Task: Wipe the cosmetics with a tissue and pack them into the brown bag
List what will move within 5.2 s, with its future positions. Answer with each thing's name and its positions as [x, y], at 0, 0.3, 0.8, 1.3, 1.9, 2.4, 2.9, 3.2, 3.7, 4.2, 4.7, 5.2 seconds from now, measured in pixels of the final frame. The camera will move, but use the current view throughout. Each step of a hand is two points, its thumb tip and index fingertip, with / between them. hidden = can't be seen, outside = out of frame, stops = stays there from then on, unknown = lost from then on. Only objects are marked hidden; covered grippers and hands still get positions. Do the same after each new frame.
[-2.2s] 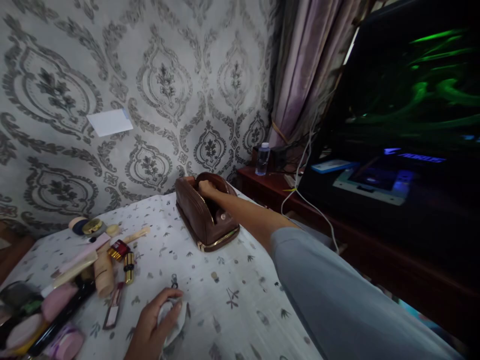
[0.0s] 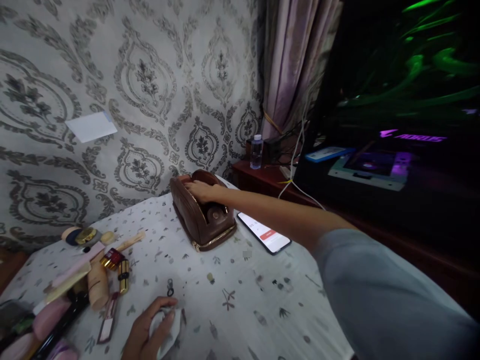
white tissue: [166, 328] [165, 328] [167, 330] [164, 330] [157, 327] hidden hidden hidden hidden [111, 350] [163, 318] [132, 341]
frosted jar with gold lid: [88, 238] [88, 238] [88, 238] [88, 238] [88, 238] [88, 238] [86, 230] [84, 225] [153, 301] [153, 308] [165, 318] [147, 313]
left hand: [174, 310]/[175, 305] [171, 308]/[173, 303] [171, 312]/[172, 304] [171, 312]/[175, 305] [162, 307]/[169, 301] [86, 257]/[94, 249] [100, 230]/[90, 230] [88, 220]/[80, 221] [161, 310]/[157, 290] [110, 348]/[111, 325] [159, 326]/[167, 307] [127, 312]/[134, 331]
right hand: [192, 199]/[185, 195] [206, 195]/[202, 195] [202, 214]/[210, 219] [221, 250]/[216, 239] [187, 302]/[177, 288] [154, 345]/[143, 339] [166, 343]/[145, 346] [164, 344]/[143, 346] [155, 329]/[151, 285] [152, 335]/[152, 295] [152, 336]/[148, 308] [145, 344]/[146, 312]

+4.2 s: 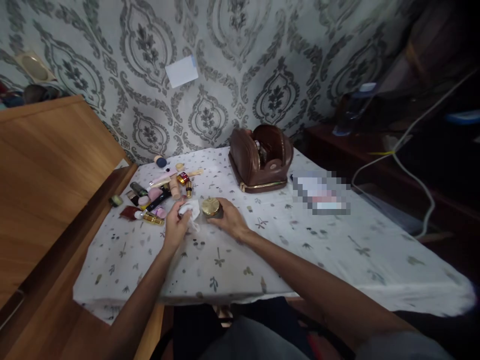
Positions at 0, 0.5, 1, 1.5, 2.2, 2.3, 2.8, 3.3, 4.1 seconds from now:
white tissue: [191, 212] [220, 209] [200, 214] [202, 226] [211, 213] [214, 211] [209, 202] [207, 208] [201, 205]
frosted jar with gold lid: [211, 208] [217, 215] [207, 209] [210, 207] stops
left hand: [191, 209]/[190, 203] [217, 210]/[222, 206] [199, 199]/[201, 211] [199, 217]/[199, 204] [192, 218]/[214, 206] [196, 217]/[216, 210] [215, 204]/[209, 206] [212, 213]/[210, 200] [206, 206]/[206, 194]

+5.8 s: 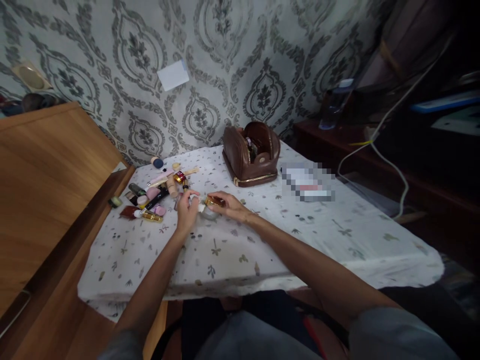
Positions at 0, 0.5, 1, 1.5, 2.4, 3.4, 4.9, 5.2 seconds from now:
white tissue: [198, 204] [198, 204] [199, 204] [196, 204] [199, 205] [203, 201] [215, 201] [203, 203]
frosted jar with gold lid: [211, 207] [211, 207] [211, 208] [211, 207] [211, 208] [214, 202] [218, 185] [217, 189]
left hand: [195, 197]/[199, 197] [200, 190]/[202, 202] [200, 207]/[203, 198] [200, 204]/[201, 200] [200, 206]/[202, 201] [203, 202]/[206, 198] [209, 207]/[218, 203] [202, 204]/[203, 198]
right hand: [208, 207]/[206, 196] [208, 208]/[206, 198] [209, 210]/[203, 198] [211, 206]/[208, 199] [213, 210]/[210, 201] [212, 205]/[213, 195] [224, 183]/[223, 189] [224, 184]/[224, 188]

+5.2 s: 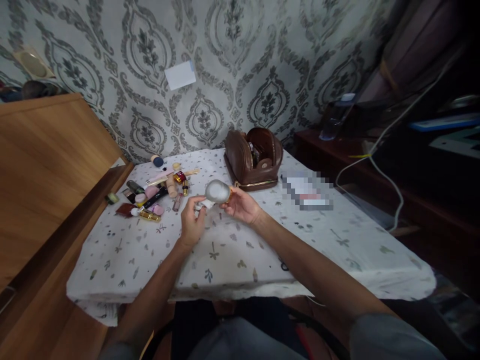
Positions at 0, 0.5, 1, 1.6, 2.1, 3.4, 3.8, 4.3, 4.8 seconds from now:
white tissue: [203, 205] [198, 201] [198, 200] [198, 203] [208, 207] [214, 216] stops
frosted jar with gold lid: [218, 192] [213, 210] [213, 204] [214, 198] [218, 191] hidden hidden hidden hidden
left hand: [203, 206]/[204, 200] [197, 203]/[197, 198] [196, 202]/[197, 198] [198, 205]/[200, 201] [203, 210]/[210, 208] [212, 217]/[219, 213] stops
right hand: [225, 187]/[225, 191] [215, 200]/[210, 199] [215, 198]/[211, 196] [221, 192]/[220, 193] [225, 186]/[223, 188] [253, 166]/[248, 158] [252, 166]/[248, 158] [254, 146]/[255, 146] [254, 160]/[249, 157]

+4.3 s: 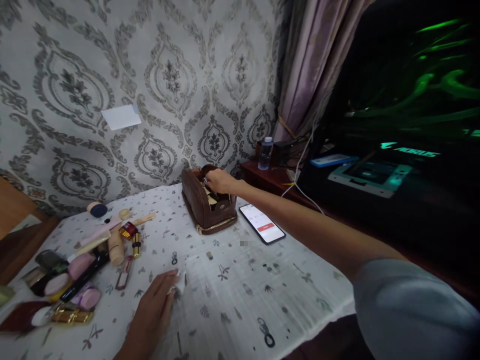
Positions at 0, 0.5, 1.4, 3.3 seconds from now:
right hand: [207, 186]/[208, 185] [210, 200]/[205, 196] [229, 226]/[222, 216] unknown

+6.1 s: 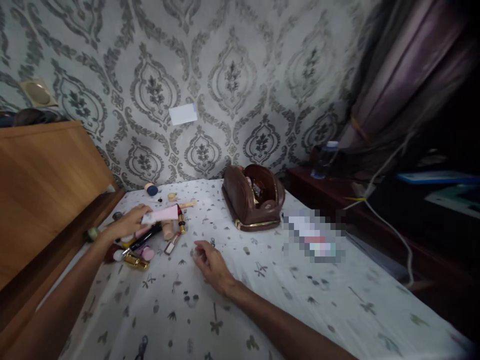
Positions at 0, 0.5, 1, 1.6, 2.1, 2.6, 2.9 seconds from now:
white tissue: [199, 254] [189, 253] [179, 253] [163, 243] [145, 189] hidden hidden
pale pink tube with silver cap: [161, 214] [185, 246] [193, 242] [183, 245] stops
beige container with dark blue cap: [151, 189] [151, 189] [151, 189] [151, 189] [151, 189] [154, 186] [144, 182]
left hand: [147, 223]/[152, 216] [171, 252]/[179, 239] [175, 256]/[181, 242] [160, 249]/[166, 235] [149, 189]/[146, 187] [159, 191]/[149, 186] [149, 187]/[139, 183]
right hand: [195, 255]/[193, 246] [199, 250]/[196, 235] [204, 247]/[201, 233] [203, 250]/[194, 240] [204, 255]/[196, 247] [207, 261]/[198, 253] [197, 264]/[190, 266]

